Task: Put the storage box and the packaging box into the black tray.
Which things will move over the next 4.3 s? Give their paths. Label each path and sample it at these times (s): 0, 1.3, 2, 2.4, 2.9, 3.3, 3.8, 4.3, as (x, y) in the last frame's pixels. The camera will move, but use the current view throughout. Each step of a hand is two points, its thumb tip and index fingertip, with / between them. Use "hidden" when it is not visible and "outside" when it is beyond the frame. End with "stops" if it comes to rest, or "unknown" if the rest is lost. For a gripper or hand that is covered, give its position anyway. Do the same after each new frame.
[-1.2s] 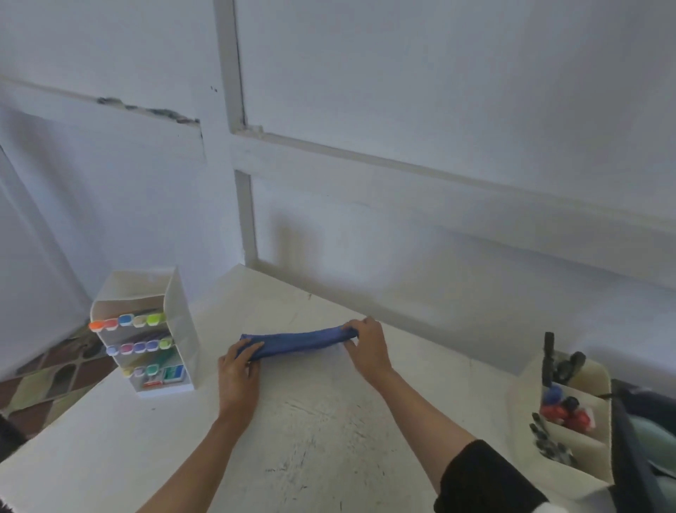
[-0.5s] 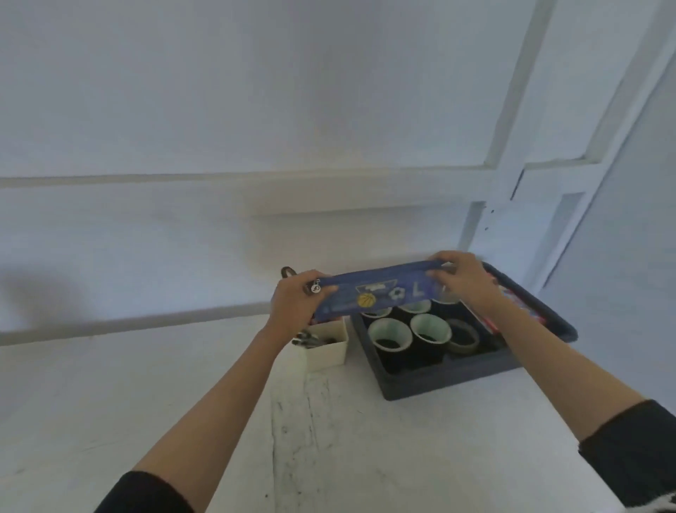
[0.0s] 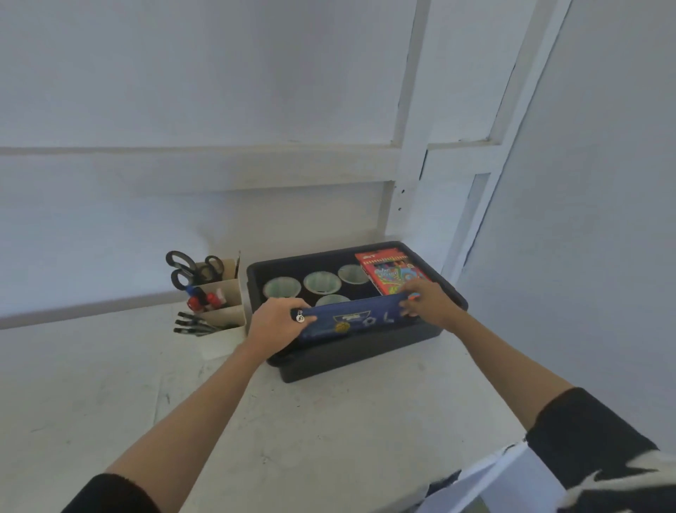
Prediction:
blue zippered pencil pouch: (354, 317) (347, 336) (311, 339) stops
white tiered marker organizer: outside outside outside outside outside outside (96, 312) (148, 309)
left hand: (314, 314)/(309, 305) (292, 336)/(293, 334) outside outside outside outside (46, 312)/(43, 291) (110, 310)/(112, 287)
right hand: (408, 305)/(401, 299) (395, 313)/(395, 321) (34, 371)/(8, 382) outside outside outside (74, 294)/(87, 268) (131, 295)/(143, 266)

